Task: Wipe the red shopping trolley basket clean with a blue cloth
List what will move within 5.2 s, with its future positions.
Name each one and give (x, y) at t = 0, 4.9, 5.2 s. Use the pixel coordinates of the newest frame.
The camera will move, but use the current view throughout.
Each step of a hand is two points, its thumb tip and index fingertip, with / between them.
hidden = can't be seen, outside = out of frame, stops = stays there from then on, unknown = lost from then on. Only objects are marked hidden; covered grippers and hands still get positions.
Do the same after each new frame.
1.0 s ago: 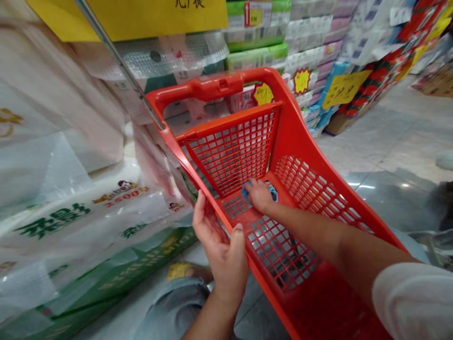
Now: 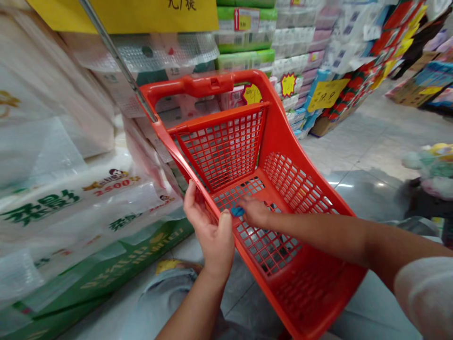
blue cloth: (239, 212) hidden (283, 222)
left hand: (227, 211)/(194, 183) (223, 213)/(201, 185) (298, 229)/(274, 177)

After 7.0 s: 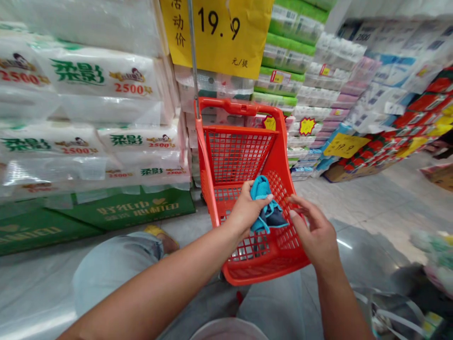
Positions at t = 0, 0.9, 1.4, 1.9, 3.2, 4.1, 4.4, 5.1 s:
red shopping trolley: (244, 187) (239, 197) (232, 198) (232, 197) (242, 189) (242, 188) (243, 194) (244, 196)
blue cloth: (266, 203) (288, 204) (275, 162) (262, 180) (267, 187) (289, 252) (292, 263) (283, 269)
left hand: (274, 195)/(264, 186) (283, 214)/(286, 196) (279, 164)/(274, 157) (269, 175)/(264, 170) (274, 187)/(267, 183) (284, 258)/(290, 251) (279, 258)/(294, 256) (276, 266)/(285, 272)
right hand: (286, 214)/(288, 197) (295, 233)/(290, 220) (269, 238)/(280, 222) (277, 234)/(285, 219) (294, 219)/(288, 209) (303, 214)/(292, 202) (301, 213)/(290, 200) (298, 218)/(289, 206)

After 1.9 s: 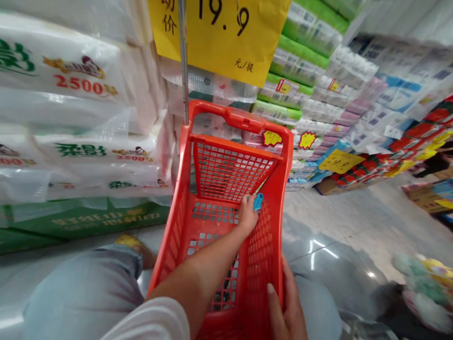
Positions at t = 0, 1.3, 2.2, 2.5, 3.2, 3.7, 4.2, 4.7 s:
red shopping trolley: (223, 222) (235, 216) (236, 217) (236, 225) (237, 229) (237, 242) stops
blue cloth: (258, 201) (263, 212) (284, 307) (288, 325) (277, 333) (272, 330) (266, 336) (262, 333)
left hand: (266, 197)/(261, 190) (271, 213)/(263, 206) (279, 315)/(286, 304) (273, 319)/(291, 313) (269, 330)/(279, 336) (269, 321)/(289, 324) (266, 325)/(277, 333) (270, 327)/(272, 313)
right hand: (273, 283)/(281, 258) (295, 268)/(287, 247) (307, 268)/(292, 242) (305, 267)/(291, 240) (302, 275)/(289, 249) (304, 284)/(289, 257) (306, 287)/(284, 257) (300, 287)/(284, 256)

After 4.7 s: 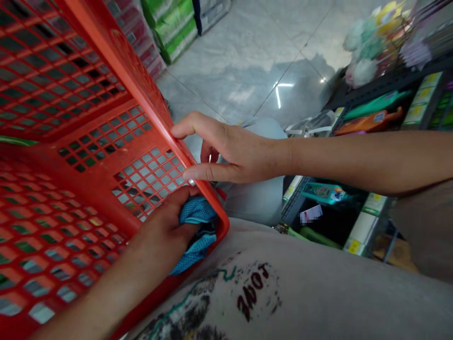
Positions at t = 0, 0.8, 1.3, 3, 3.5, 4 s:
red shopping trolley: (99, 175) outside outside (33, 136) (71, 98) (103, 66)
blue cloth: (197, 227) (177, 222) (113, 87) (199, 98) (315, 7) (226, 102)
left hand: (201, 219)/(208, 198) (154, 225)/(180, 187) (127, 133)/(157, 111) (183, 112)/(220, 61) (312, 67)/(320, 32) (232, 140)/(241, 114)
right hand: (187, 181)/(167, 144) (204, 209)/(179, 176) (203, 211)/(175, 195) (208, 123)/(213, 94) unknown

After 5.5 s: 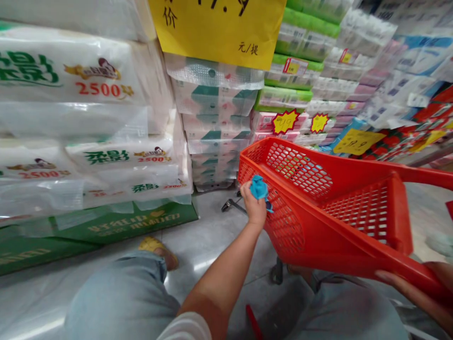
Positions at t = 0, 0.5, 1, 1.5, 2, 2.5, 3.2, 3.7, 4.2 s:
red shopping trolley: hidden hidden hidden hidden (328, 216) (328, 232) (354, 252) (363, 266) (346, 240)
blue cloth: (259, 189) (246, 182) (282, 219) (294, 244) (291, 263) (313, 263) (269, 259) (262, 253) (257, 271)
left hand: (261, 186)/(253, 181) (250, 179)/(244, 175) (277, 211)/(272, 205) (292, 243)/(292, 235) (296, 260)/(291, 250) (303, 266)/(297, 252) (273, 256)/(277, 245) (264, 249)/(264, 237) (272, 274)/(264, 255)

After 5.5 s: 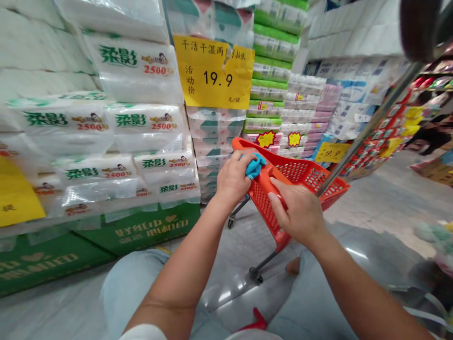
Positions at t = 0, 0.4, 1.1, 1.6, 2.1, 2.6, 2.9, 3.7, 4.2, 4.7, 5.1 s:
red shopping trolley: (290, 184) (301, 195) (297, 189) (290, 189) (284, 188) (275, 192) (269, 190) (266, 190) (262, 192) (258, 189) (258, 189)
blue cloth: (255, 166) (256, 174) (246, 180) (256, 184) (265, 195) (250, 200) (254, 212) (245, 210) (253, 229) (232, 229) (256, 238)
left hand: (252, 178)/(263, 167) (247, 184)/(261, 173) (243, 196)/(258, 181) (251, 197)/(262, 183) (255, 198)/(263, 189) (246, 201)/(246, 193) (244, 211)/(246, 202) (241, 213)/(238, 207) (253, 226)/(248, 222) (236, 221)/(230, 218) (258, 230)/(253, 227)
right hand: (272, 198)/(270, 184) (316, 206)/(313, 200) (285, 193)/(281, 194) (274, 184)/(265, 178) (288, 196)/(290, 204) (277, 206)/(282, 213) (269, 209)/(273, 214) (264, 211)/(272, 216) (263, 211)/(271, 216) (262, 210)/(271, 215) (268, 208)/(269, 217)

